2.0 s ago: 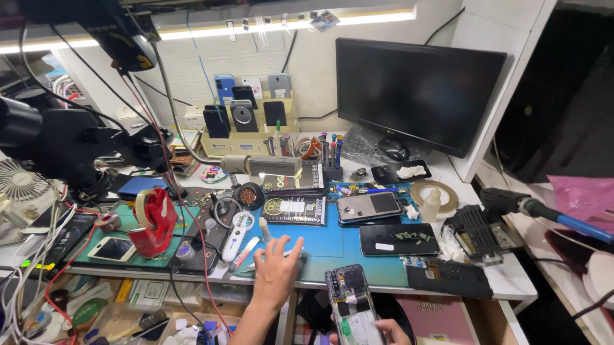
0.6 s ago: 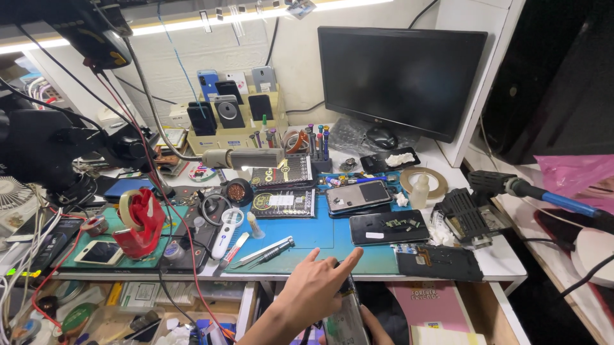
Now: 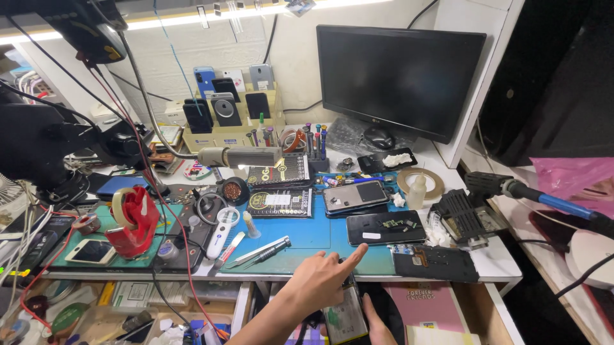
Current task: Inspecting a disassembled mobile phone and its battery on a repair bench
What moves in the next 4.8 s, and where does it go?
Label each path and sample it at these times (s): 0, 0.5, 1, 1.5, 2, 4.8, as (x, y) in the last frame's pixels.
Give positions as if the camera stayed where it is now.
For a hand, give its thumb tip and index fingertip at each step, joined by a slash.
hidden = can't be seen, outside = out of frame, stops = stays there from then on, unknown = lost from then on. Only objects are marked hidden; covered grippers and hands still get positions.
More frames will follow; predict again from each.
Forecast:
small dark precision screwdriver: (267, 255) (267, 255) (267, 255) (267, 255) (286, 239) hidden
left hand: (341, 285)/(368, 245) (340, 280)/(373, 248) (344, 279)/(340, 278) (345, 278)/(353, 264) (276, 250)/(283, 231) (358, 268)/(353, 257)
right hand: (368, 291)/(325, 306) (368, 292)/(326, 307) (366, 293)/(324, 311) (366, 293)/(325, 309) (360, 299)/(325, 311) (357, 319)/(344, 311)

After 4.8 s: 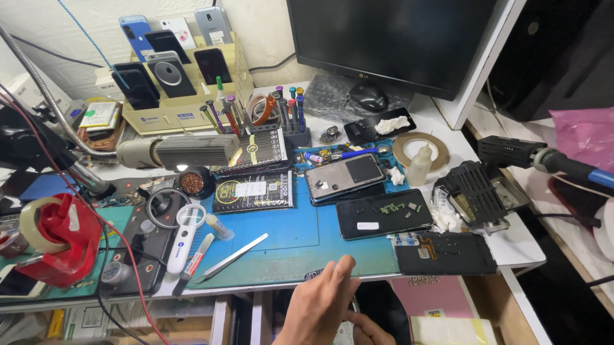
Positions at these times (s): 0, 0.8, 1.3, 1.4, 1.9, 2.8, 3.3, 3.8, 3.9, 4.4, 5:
left hand: (354, 281)/(347, 270) (377, 324)/(375, 286) (358, 289)/(354, 276) (364, 283)/(350, 274) (352, 282)/(355, 269) (355, 281)/(351, 274) (356, 285)/(353, 277) (374, 280)/(354, 277) (378, 280)/(359, 282) (365, 269)/(355, 276) (359, 267)/(347, 273)
right hand: (355, 325)/(340, 314) (355, 322)/(341, 306) (353, 316)/(342, 293) (355, 318)/(343, 293) (357, 321)/(342, 289) (354, 314)/(343, 290) (356, 315)/(345, 291) (357, 316)/(348, 292) (356, 315)/(346, 293) stops

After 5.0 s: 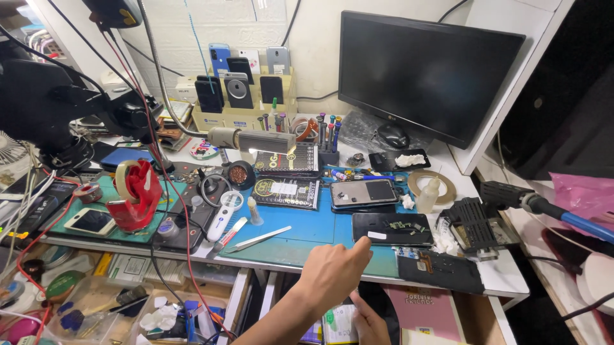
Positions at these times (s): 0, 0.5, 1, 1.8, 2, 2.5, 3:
opened phone with exposed battery: (339, 317) (342, 310) (344, 305) (340, 300) stops
left hand: (368, 254)/(358, 256) (353, 254)/(363, 243) (333, 274)/(333, 261) (337, 319)/(336, 319) (337, 316)/(339, 316) (333, 309)/(331, 315) (334, 305)/(332, 311)
right hand: (354, 310)/(350, 294) (357, 308)/(349, 287) (362, 296)/(347, 310) (354, 300)/(354, 313) (360, 297)/(357, 312) (452, 261)/(452, 261) (450, 251)/(452, 250)

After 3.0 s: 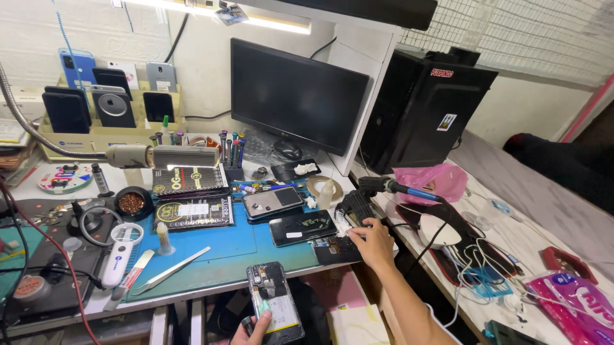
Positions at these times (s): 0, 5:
opened phone with exposed battery: (274, 303) (296, 313)
left hand: (268, 311)/(267, 319) (260, 339)/(267, 321)
right hand: (350, 233)/(350, 234) (293, 332)/(292, 310)

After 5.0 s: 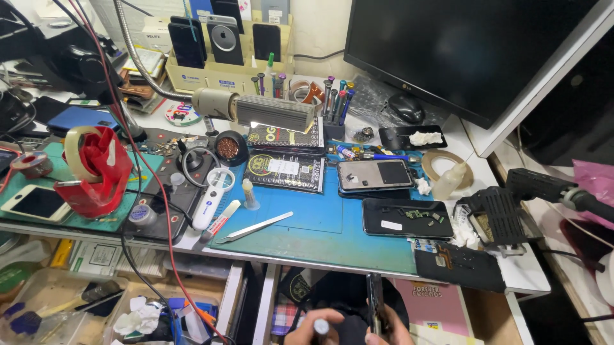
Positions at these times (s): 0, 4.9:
left hand: (329, 335)/(342, 318) (343, 285)/(329, 290)

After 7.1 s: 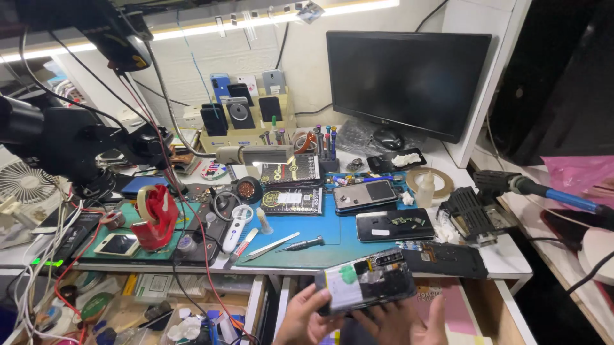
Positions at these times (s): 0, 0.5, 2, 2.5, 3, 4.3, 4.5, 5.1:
opened phone with exposed battery: (366, 282) (350, 304) hidden hidden (346, 296) (348, 290) (347, 289) (346, 297)
small dark precision screwdriver: (301, 245) hidden (325, 257) hidden hidden hidden (324, 244) (329, 249)
left hand: (332, 294)/(335, 282) (330, 261)/(329, 236) (323, 261)/(322, 246) (334, 273)/(340, 263) (341, 258)/(329, 249) (352, 252)/(329, 243) (330, 245)/(329, 241) (337, 244)/(327, 242)
right hand: (442, 294)/(383, 277) (379, 299)/(336, 307) unknown

